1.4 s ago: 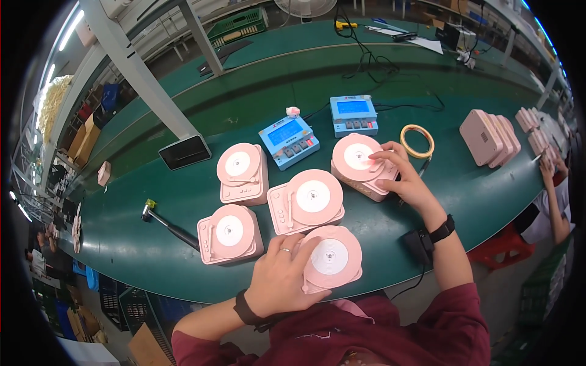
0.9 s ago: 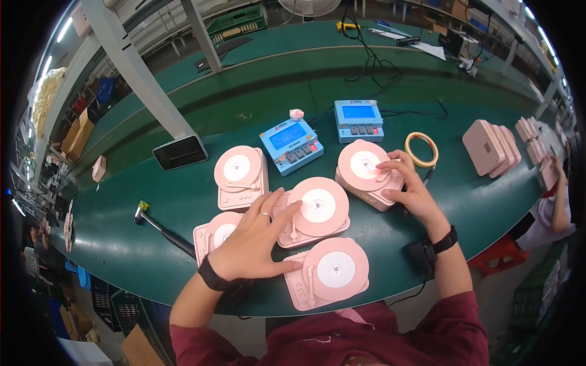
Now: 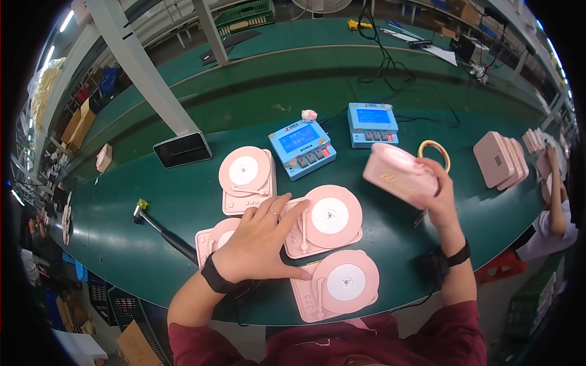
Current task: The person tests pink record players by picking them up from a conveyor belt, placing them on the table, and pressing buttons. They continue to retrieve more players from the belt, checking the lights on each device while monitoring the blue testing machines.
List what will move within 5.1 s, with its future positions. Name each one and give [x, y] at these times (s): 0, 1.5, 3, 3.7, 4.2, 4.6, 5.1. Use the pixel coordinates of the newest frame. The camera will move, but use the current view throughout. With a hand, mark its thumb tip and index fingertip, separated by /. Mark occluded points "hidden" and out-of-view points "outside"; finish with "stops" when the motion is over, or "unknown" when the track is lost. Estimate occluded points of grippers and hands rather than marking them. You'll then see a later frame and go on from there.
pink record player: [400, 176] [486, 162] stops
pink record player: [218, 242] [218, 242] [261, 271] stops
left hand: [305, 276]/[303, 202] [306, 303]/[341, 252] [262, 300]/[227, 253] [256, 298]/[229, 250] [252, 297]/[229, 250] [254, 292]/[232, 250] [236, 281]/[235, 254]
right hand: [414, 198]/[419, 159] [496, 162]/[511, 169] [458, 158]/[466, 150] [455, 159]/[461, 151] stops

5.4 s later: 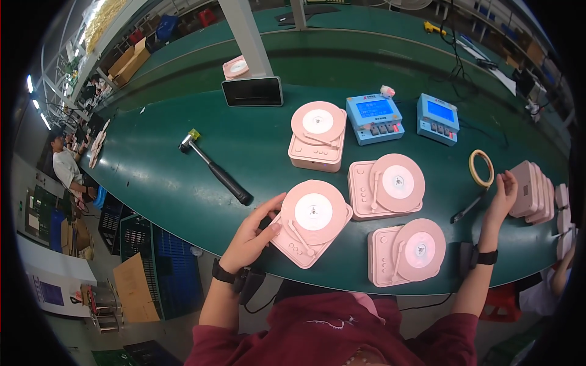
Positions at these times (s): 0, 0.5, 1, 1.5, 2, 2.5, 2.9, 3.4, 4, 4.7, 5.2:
pink record player: [309, 221] [309, 222] [309, 220] [316, 218] [316, 217] [314, 214] [307, 215] [423, 163] [512, 178] [507, 175] [528, 185]
pink record player: [236, 69] [236, 69] [236, 69] [236, 69] [236, 69] [236, 69] [236, 69] [236, 69] [360, 73] [349, 46] [319, 245]
left hand: [278, 227]/[283, 195] [278, 228]/[283, 197] [278, 227]/[283, 197] [286, 223]/[290, 198] [287, 222]/[292, 198] [290, 200]/[294, 190] [286, 195]/[284, 193] [399, 141]/[401, 145] [368, 67]/[369, 54] [356, 60]/[354, 17] [305, 261]/[304, 195]
right hand: [501, 176]/[504, 171] [500, 176]/[504, 171] [499, 175]/[502, 169] [502, 173]/[505, 167] [504, 172]/[507, 166] [501, 171]/[503, 164] [488, 181]/[492, 173] [455, 225]/[485, 221] [521, 184]/[532, 186] [514, 177]/[526, 183] [522, 185]/[536, 194]

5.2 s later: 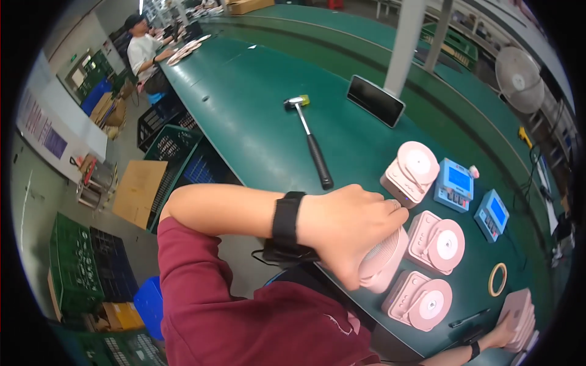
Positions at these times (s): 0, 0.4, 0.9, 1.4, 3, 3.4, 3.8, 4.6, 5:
pink record player: [436, 242] [436, 242] [436, 242] [436, 242] [448, 257] [459, 249] [459, 249] [449, 250] hidden
pink record player: [418, 300] [418, 300] [425, 300] [461, 293] [483, 283] stops
pink record player: [383, 258] [369, 220] [371, 230] [395, 243] [394, 238] stops
left hand: [361, 265]/[396, 215] [379, 233]/[388, 193] [341, 224]/[335, 210] [379, 254]/[373, 249] [392, 160]/[386, 140] [397, 160]/[397, 150] [400, 170]/[396, 148] [401, 188]/[396, 142] [402, 189]/[396, 143]
right hand: [512, 312]/[517, 326] [495, 321]/[513, 323] [391, 313]/[413, 291] [440, 305]/[453, 279] [420, 294]/[430, 283] [443, 283]/[464, 256] [444, 283]/[465, 256] [438, 289]/[449, 262] unknown

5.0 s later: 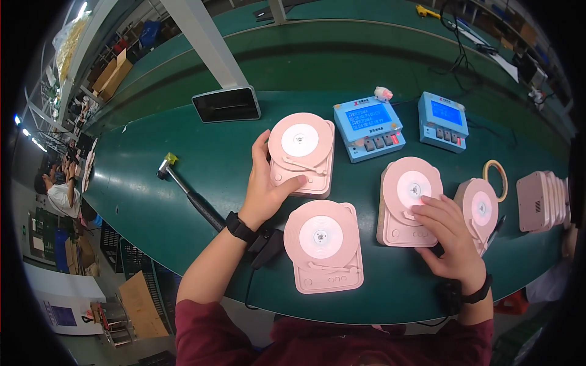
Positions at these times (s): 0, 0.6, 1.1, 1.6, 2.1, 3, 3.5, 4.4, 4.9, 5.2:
pink record player: [477, 212] [477, 212] [477, 212] [477, 212] [477, 212] [470, 217] [468, 214] [459, 204] stops
left hand: [304, 177]/[269, 132] [300, 178]/[269, 132] [299, 176]/[269, 135] [299, 177]/[270, 136] [298, 176]/[269, 136] [267, 155]/[269, 132] stops

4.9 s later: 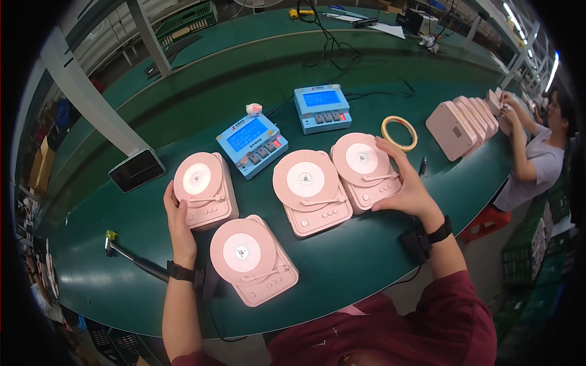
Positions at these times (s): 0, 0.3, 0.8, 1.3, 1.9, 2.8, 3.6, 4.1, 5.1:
pink record player: [365, 170] [364, 170] [364, 171] [365, 170] [366, 170] [368, 153] [376, 149] [367, 155] [361, 163]
pink record player: [205, 190] [205, 190] [205, 190] [205, 189] [199, 192] [142, 313] [136, 337] [36, 244] [36, 244]
right hand: [371, 213]/[378, 142] [371, 212]/[379, 143] [371, 213]/[380, 142] [372, 214]/[377, 146] [376, 210]/[375, 168] [392, 178]/[391, 152] [399, 173]/[400, 148] [387, 186]/[388, 152] [358, 204]/[370, 146]

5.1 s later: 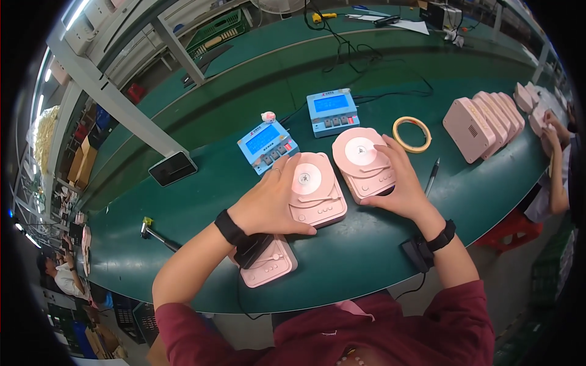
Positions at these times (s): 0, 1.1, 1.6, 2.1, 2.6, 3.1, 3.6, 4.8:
pink record player: [313, 189] [201, 212] [214, 207] [215, 207] [215, 206] [215, 207] [201, 200] [208, 215]
left hand: [309, 229]/[297, 156] [200, 232]/[172, 185] [207, 223]/[190, 190] [192, 204]/[189, 188] [183, 201]/[191, 198] [212, 212]/[182, 198] [207, 227]/[175, 200] [185, 229]/[176, 213]
right hand: [364, 204]/[376, 147] [374, 197]/[383, 146] [386, 194]/[395, 146] stops

